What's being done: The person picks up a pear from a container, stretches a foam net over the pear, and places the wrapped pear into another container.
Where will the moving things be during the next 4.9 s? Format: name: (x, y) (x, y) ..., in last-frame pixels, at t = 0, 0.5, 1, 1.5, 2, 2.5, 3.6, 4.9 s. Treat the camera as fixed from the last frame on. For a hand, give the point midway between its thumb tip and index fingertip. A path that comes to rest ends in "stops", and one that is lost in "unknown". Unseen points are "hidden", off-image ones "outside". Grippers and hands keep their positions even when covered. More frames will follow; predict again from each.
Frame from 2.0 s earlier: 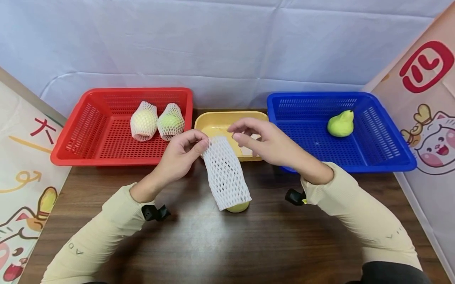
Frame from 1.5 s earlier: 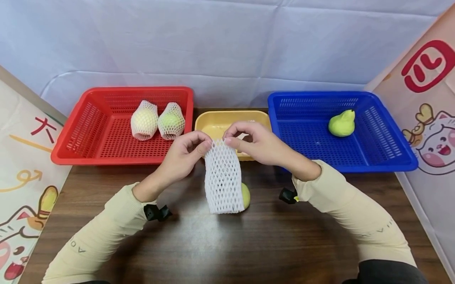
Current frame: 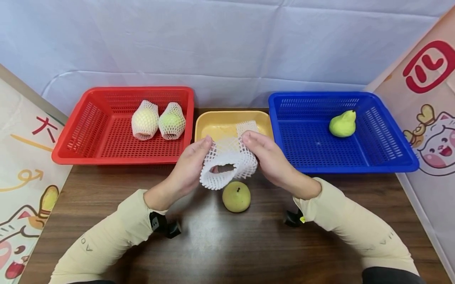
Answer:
white foam net sleeve: (227, 163) (238, 179) (239, 189) (238, 191) (238, 193) (237, 194) (237, 193) (236, 198)
left hand: (220, 143) (230, 163) (231, 174) (230, 186) (229, 190) (229, 192) (228, 189) (241, 197)
right hand: (246, 145) (254, 171) (253, 179) (252, 180) (253, 183) (254, 184) (254, 182) (244, 197)

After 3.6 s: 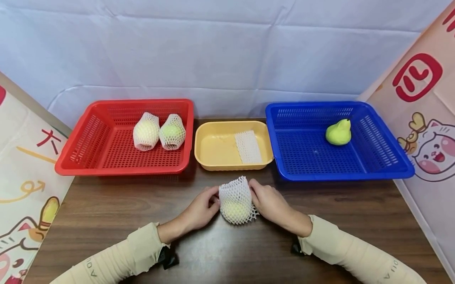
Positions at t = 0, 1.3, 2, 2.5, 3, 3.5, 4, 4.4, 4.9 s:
white foam net sleeve: (237, 201) (236, 205) (235, 205) (235, 205) (235, 204) (236, 202) (237, 195) (235, 189) (232, 190)
round yellow-green pear: (237, 208) (236, 205) (235, 205) (235, 205) (235, 204) (236, 201) (237, 194) (235, 190) (232, 191)
left hand: (228, 197) (240, 205) (239, 207) (239, 204) (238, 205) (239, 202) (240, 197) (239, 192) (238, 191)
right hand: (254, 189) (243, 205) (244, 204) (244, 203) (243, 204) (243, 201) (244, 196) stops

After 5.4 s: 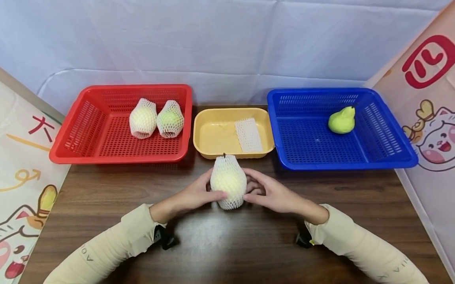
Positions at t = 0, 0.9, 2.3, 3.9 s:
white foam net sleeve: (228, 182) (204, 169) (102, 102) (115, 121)
round yellow-green pear: (228, 182) (204, 169) (103, 103) (115, 122)
left hand: (233, 178) (207, 166) (109, 103) (119, 122)
right hand: (245, 184) (281, 160) stops

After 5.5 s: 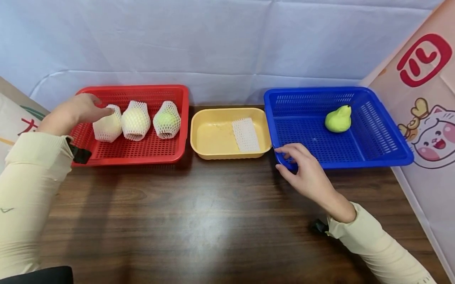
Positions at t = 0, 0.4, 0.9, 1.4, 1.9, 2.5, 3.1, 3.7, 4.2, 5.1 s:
left hand: (111, 107) (136, 111) (179, 149) (182, 160) stops
right hand: (282, 158) (281, 158) (282, 158) (284, 155) (320, 106) (371, 77) (353, 103) (339, 126) (340, 124) (343, 116)

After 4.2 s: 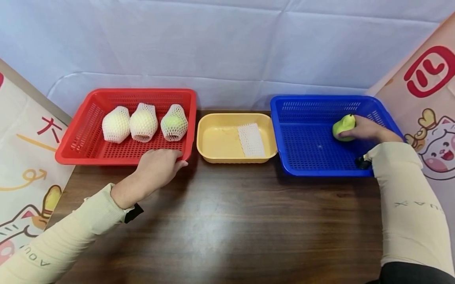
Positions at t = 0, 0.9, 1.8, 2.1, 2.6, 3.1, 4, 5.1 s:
bright green pear: (345, 129) (349, 123) (326, 135) (307, 148) (275, 174) (247, 195) (238, 197) (239, 195)
right hand: (346, 131) (349, 123) (324, 138) (304, 152) (274, 175) (246, 196) (238, 198) (240, 194)

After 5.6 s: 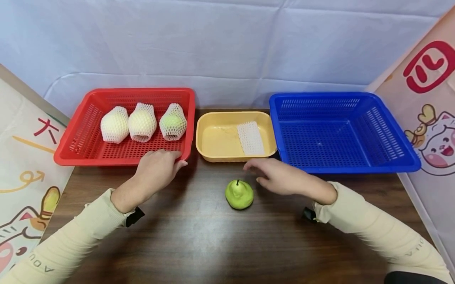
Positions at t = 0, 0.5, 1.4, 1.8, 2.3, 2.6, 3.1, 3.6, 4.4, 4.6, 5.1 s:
white foam net sleeve: (251, 138) (251, 138) (251, 138) (251, 138) (251, 138) (255, 145) (253, 142) (254, 141) (259, 132) (263, 129) (272, 123)
left hand: (188, 161) (188, 162) (188, 162) (188, 163) (187, 163) (188, 163) (188, 163) (187, 163) (190, 159) (190, 161) (195, 150)
right hand: (256, 173) (258, 142) (250, 121) (248, 141) (251, 146) (256, 143) (259, 141) (257, 135) (260, 129) (263, 128) (270, 126)

